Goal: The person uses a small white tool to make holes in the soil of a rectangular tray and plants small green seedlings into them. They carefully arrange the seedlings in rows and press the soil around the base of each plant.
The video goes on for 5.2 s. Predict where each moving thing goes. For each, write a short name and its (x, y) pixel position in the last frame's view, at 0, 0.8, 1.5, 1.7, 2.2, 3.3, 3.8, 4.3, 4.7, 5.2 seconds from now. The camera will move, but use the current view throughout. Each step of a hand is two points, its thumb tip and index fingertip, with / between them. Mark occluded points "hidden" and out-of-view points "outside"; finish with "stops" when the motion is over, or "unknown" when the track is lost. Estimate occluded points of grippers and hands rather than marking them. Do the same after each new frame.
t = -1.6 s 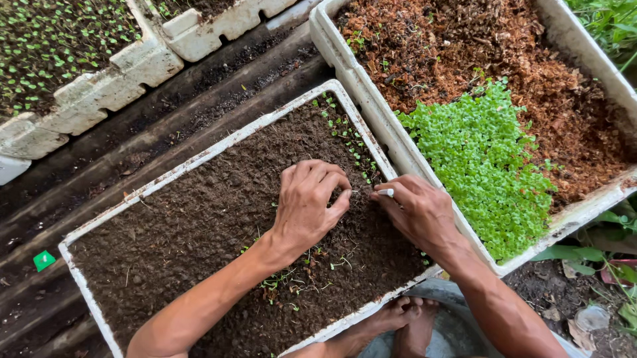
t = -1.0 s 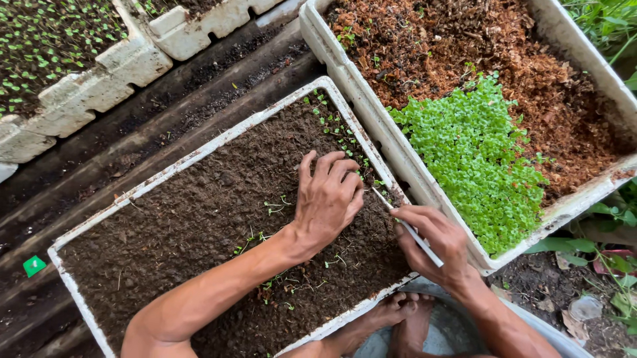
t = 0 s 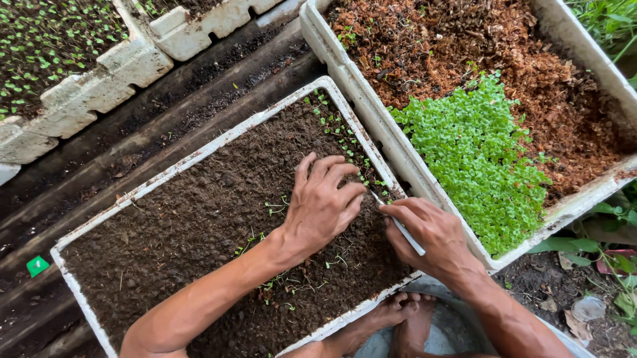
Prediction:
small white pointed tool: (399, 224) (424, 229) (422, 236) (422, 225) (407, 205) (409, 235) (405, 234) (403, 228) (404, 231) (427, 237)
left hand: (360, 197)/(359, 193) (293, 188)/(299, 175) (267, 210)/(264, 199) (289, 216)/(287, 209) (348, 198)/(348, 196) (364, 197)/(361, 198) (369, 195)/(364, 191) (366, 213)/(365, 207) (369, 216)/(371, 206) (280, 198)/(292, 192)
right hand: (387, 219)/(382, 213) (411, 227)/(400, 214) (408, 232)/(398, 222) (406, 226)/(401, 212) (389, 204)/(388, 198) (398, 234)/(392, 225) (392, 232)/(386, 224) (390, 224)/(387, 220) (391, 230)/(385, 222) (412, 236)/(401, 223)

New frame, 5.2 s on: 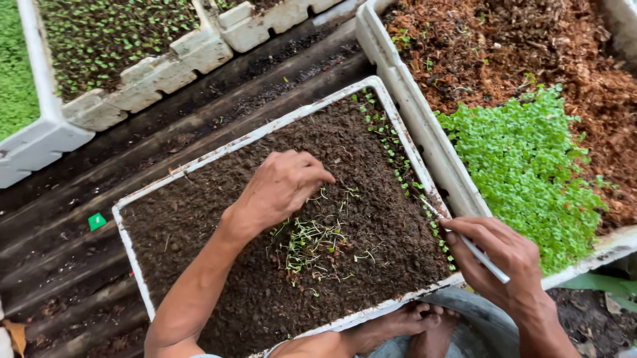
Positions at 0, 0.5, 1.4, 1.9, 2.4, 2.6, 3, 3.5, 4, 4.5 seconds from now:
small white pointed tool: (465, 241) (467, 245) (464, 243) (466, 243) (473, 234) (465, 224) (441, 206) (448, 211) (447, 250) (444, 246)
left hand: (320, 185)/(332, 181) (320, 193)/(322, 189) (324, 193)/(335, 173) (310, 192)/(318, 180) (356, 194)/(356, 189) (382, 199)/(381, 196) (393, 201)/(391, 201) (399, 205)/(397, 204) (409, 204)/(405, 205) (414, 203)/(409, 201)
right hand: (450, 237)/(439, 224) (451, 243)/(442, 230) (450, 240)/(441, 227) (451, 241)/(443, 228) (451, 225)/(450, 216) (440, 216)/(440, 208) (423, 209)/(423, 201) (426, 210)/(421, 202) (430, 247)/(430, 235) (431, 240)/(427, 232)

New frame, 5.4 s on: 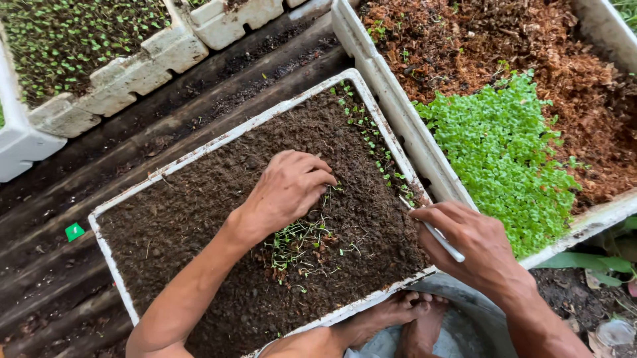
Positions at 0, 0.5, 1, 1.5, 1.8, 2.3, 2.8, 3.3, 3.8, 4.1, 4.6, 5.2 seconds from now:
small white pointed tool: (432, 229) (450, 232) (462, 221) (448, 221) (447, 220) (440, 223) (443, 229) (430, 199) (439, 199) (468, 195) (463, 220) (430, 233)
left hand: (325, 187)/(332, 185) (314, 193)/(317, 188) (309, 206)/(315, 198) (343, 207)/(354, 199) (363, 209)/(376, 204) (359, 201)/(371, 196) (362, 200)/(370, 195) (365, 200)/(374, 196) (363, 200)/(373, 194) (369, 197)/(384, 181) (384, 190)/(399, 171) (389, 194)/(418, 165)
right hand: (419, 230)/(412, 222) (432, 225)/(425, 221) (442, 210)/(435, 202) (430, 214)/(424, 209) (429, 215)/(425, 208) (426, 221)/(419, 213) (427, 225)/(420, 219) (413, 208)/(414, 197) (421, 200)/(419, 193) (454, 201)/(449, 189) (432, 208)/(427, 197) (420, 229)/(414, 221)

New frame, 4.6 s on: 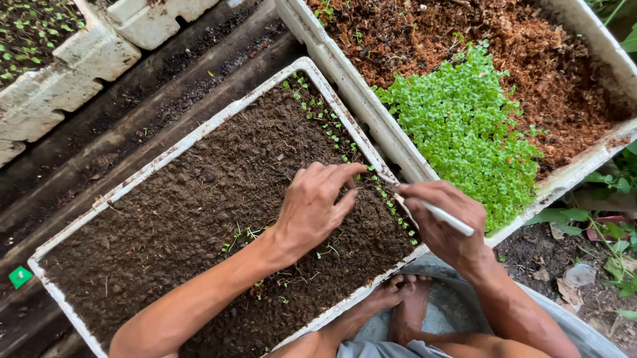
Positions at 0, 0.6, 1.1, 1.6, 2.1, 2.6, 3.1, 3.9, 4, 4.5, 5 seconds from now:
small white pointed tool: (435, 211) (404, 227) (400, 222) (399, 218) (405, 221) (400, 222) (412, 233) (408, 249) (410, 249) (414, 241) (416, 210)
bunch of loose green seedlings: (257, 239) (257, 239) (257, 239) (257, 239) (257, 239) (257, 239) (257, 239) (287, 251) (289, 240) (287, 195) (287, 195)
left hand: (353, 189)/(365, 166) (359, 190)/(384, 157) (357, 188)/(372, 163) (352, 210)/(359, 200) (348, 203)/(352, 190) (355, 205)/(362, 193) (280, 189)/(290, 174) (288, 246)/(289, 237) (290, 228)/(291, 218) (328, 251)/(340, 250) (330, 244)/(333, 242)
right hand: (403, 202)/(396, 191) (393, 224)/(386, 216) (388, 217)/(383, 210) (383, 212)/(381, 208) (391, 221)/(384, 214) (386, 220)/(380, 213) (401, 231)/(390, 222) (398, 247)/(385, 237) (399, 246)/(387, 236) (401, 243)/(394, 229) (395, 207)/(393, 202)

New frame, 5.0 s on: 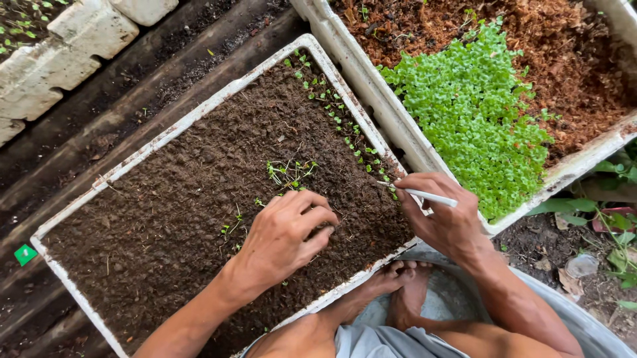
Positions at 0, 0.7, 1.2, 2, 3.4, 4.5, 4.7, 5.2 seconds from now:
small white pointed tool: (419, 193) (391, 180) (435, 213) (410, 216) (436, 218) (390, 193) (419, 203) (427, 232)
left hand: (330, 226)/(333, 224) (344, 194)/(347, 192) (365, 182)/(367, 179) (368, 181)/(373, 167) (284, 166)/(278, 163) (355, 189)/(350, 190) (359, 192)/(354, 194) (373, 191)/(371, 190)
right hand: (398, 190)/(396, 184) (377, 180)/(378, 174) (408, 205)/(404, 194) (394, 209)/(391, 205) (418, 216)/(408, 208) (385, 190)/(384, 187) (400, 200)/(395, 192) (414, 228)/(408, 217)

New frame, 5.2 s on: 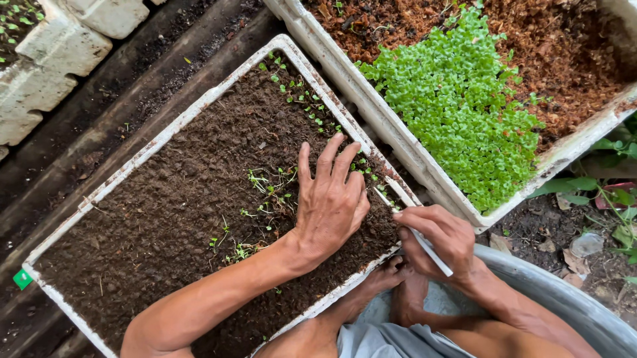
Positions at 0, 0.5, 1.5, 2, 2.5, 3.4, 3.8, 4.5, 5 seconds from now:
small white pointed tool: (414, 233) (403, 229) (413, 231) (421, 229) (416, 213) (385, 205) (450, 223) (416, 241) (413, 236)
left hand: (359, 192)/(356, 192) (361, 193)/(356, 190) (294, 189)/(281, 175) (280, 191)/(275, 180) (261, 195)/(272, 186) (326, 212)/(330, 193) (355, 211)/(369, 189) (364, 198)/(390, 152) (356, 185)/(368, 155)
right hand: (401, 228)/(395, 218) (391, 224)/(386, 217) (397, 232)/(386, 217) (407, 229)/(394, 212) (394, 207)/(391, 203) (374, 203)/(372, 197) (417, 213)/(412, 206) (399, 234)/(393, 228) (397, 229)/(390, 224)

